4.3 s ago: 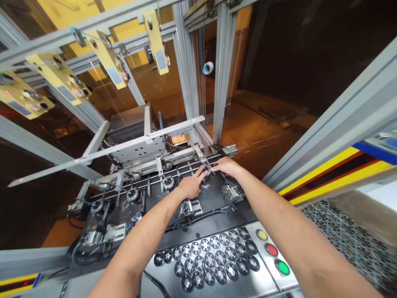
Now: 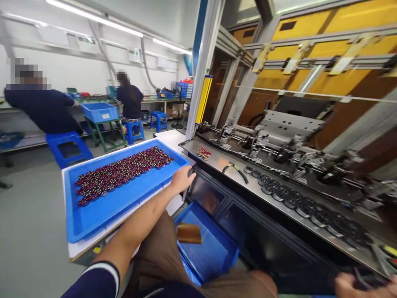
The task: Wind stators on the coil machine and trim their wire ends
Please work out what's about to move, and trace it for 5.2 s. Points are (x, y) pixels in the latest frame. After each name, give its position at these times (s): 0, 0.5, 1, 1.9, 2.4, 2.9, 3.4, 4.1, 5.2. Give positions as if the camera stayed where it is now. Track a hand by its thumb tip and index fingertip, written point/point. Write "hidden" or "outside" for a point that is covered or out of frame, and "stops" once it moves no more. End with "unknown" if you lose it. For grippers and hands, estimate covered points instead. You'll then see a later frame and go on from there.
copper-wound stator: hidden (198, 150) (187, 142) (248, 214) (228, 208) (231, 201) (226, 198) (225, 210) (227, 216)
left hand: (193, 173)/(191, 168) (203, 147)/(202, 146) (191, 136)/(190, 136) (249, 226)/(248, 191) (229, 221)/(228, 186) (231, 214)/(229, 180) (227, 210)/(224, 178) (229, 226)/(226, 190) (228, 229)/(233, 213)

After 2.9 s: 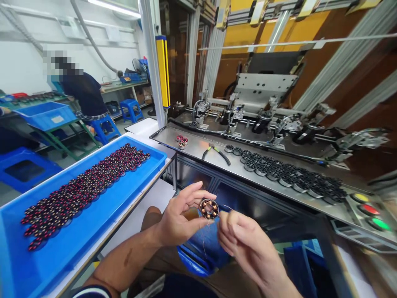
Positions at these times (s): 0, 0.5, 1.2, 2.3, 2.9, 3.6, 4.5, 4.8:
copper-wound stator: (209, 209) (203, 203) (205, 221) (208, 225) (209, 233) (212, 232) (208, 229) (206, 226)
left hand: (212, 224)/(201, 182) (208, 217)/(197, 179) (211, 241)/(203, 192) (210, 249)/(215, 216) (220, 247)/(216, 223) (222, 248)/(218, 222) (219, 249)/(215, 219) (213, 237)/(214, 215)
right hand: (228, 222)/(231, 240) (198, 237)/(197, 241) (215, 250)/(219, 276) (223, 236)/(223, 248) (221, 232)/(221, 243) (225, 222)/(224, 229) (223, 229)/(223, 243) (226, 230)/(225, 241)

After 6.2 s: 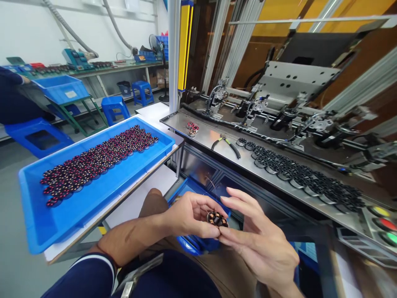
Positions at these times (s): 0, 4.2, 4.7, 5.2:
copper-wound stator: (217, 220) hidden (210, 194) (196, 185)

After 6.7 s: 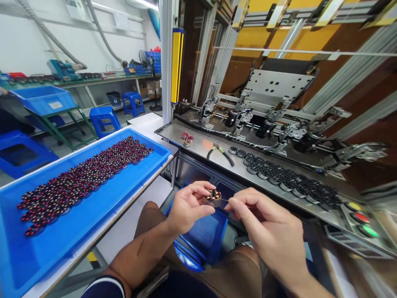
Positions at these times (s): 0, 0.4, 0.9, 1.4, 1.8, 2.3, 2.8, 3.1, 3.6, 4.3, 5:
copper-wound stator: (213, 197) (220, 203) (238, 229) (215, 212) (212, 219) (212, 214) (213, 223) (213, 227) (202, 228) (175, 205) (188, 208)
green and black wire cutters: (219, 151) (219, 151) (219, 151) (219, 151) (219, 151) (219, 151) (219, 151) (219, 151) (219, 151) (214, 149) (247, 153)
left hand: (216, 212)/(206, 195) (220, 218)/(214, 200) (239, 248)/(234, 212) (213, 214)/(223, 206) (215, 224)/(222, 214) (215, 219)/(218, 205) (219, 243)/(216, 214) (214, 236)/(224, 220) (206, 236)/(214, 221) (180, 212)/(178, 195) (193, 217)/(193, 199)
right hand: (229, 197)/(227, 209) (232, 207)/(212, 214) (232, 230)/(248, 220) (225, 225)/(230, 221) (233, 216)/(235, 228) (218, 220)/(219, 231) (243, 234)/(248, 251) (241, 230)/(243, 231) (213, 231)/(210, 225) (207, 152)/(216, 150) (235, 166)/(236, 156)

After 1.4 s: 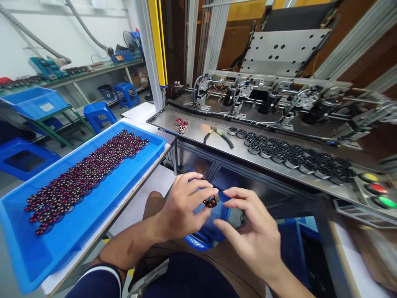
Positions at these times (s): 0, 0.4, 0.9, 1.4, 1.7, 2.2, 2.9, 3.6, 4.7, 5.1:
copper-wound stator: (211, 199) (207, 207) (206, 202) (208, 211) (208, 215) (196, 217) (169, 195) (182, 198) (196, 204) (196, 204)
green and black wire cutters: (217, 135) (217, 135) (217, 135) (217, 135) (217, 135) (217, 135) (212, 133) (247, 132) (217, 238) (219, 234)
left hand: (209, 201)/(219, 193) (211, 211)/(217, 201) (211, 206)/(213, 192) (214, 232)/(212, 202) (210, 224)/(219, 207) (202, 225)/(209, 210) (175, 202)/(172, 185) (187, 207)/(187, 188) (203, 214)/(201, 192) (200, 211)/(200, 195)
right hand: (221, 212)/(226, 208) (229, 202)/(231, 215) (213, 207)/(215, 219) (239, 222)/(245, 239) (237, 218)/(240, 218) (206, 220)/(203, 214) (205, 137)/(215, 133) (234, 148)/(235, 137) (217, 248)/(210, 219) (219, 245)/(210, 216)

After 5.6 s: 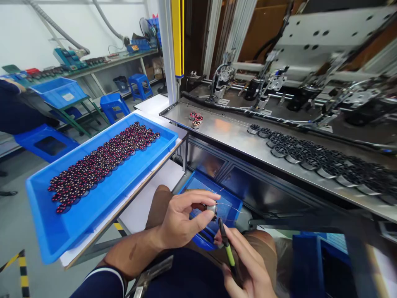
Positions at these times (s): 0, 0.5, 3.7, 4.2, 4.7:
copper-wound stator: (210, 210) (210, 212) (184, 185) (195, 189) (144, 195)
green and black wire cutters: (228, 249) (229, 239) hidden hidden (240, 186)
left hand: (213, 213)/(216, 203) (212, 218)/(214, 207) (174, 190)/(188, 164) (186, 198)/(196, 163) (142, 199)/(142, 173)

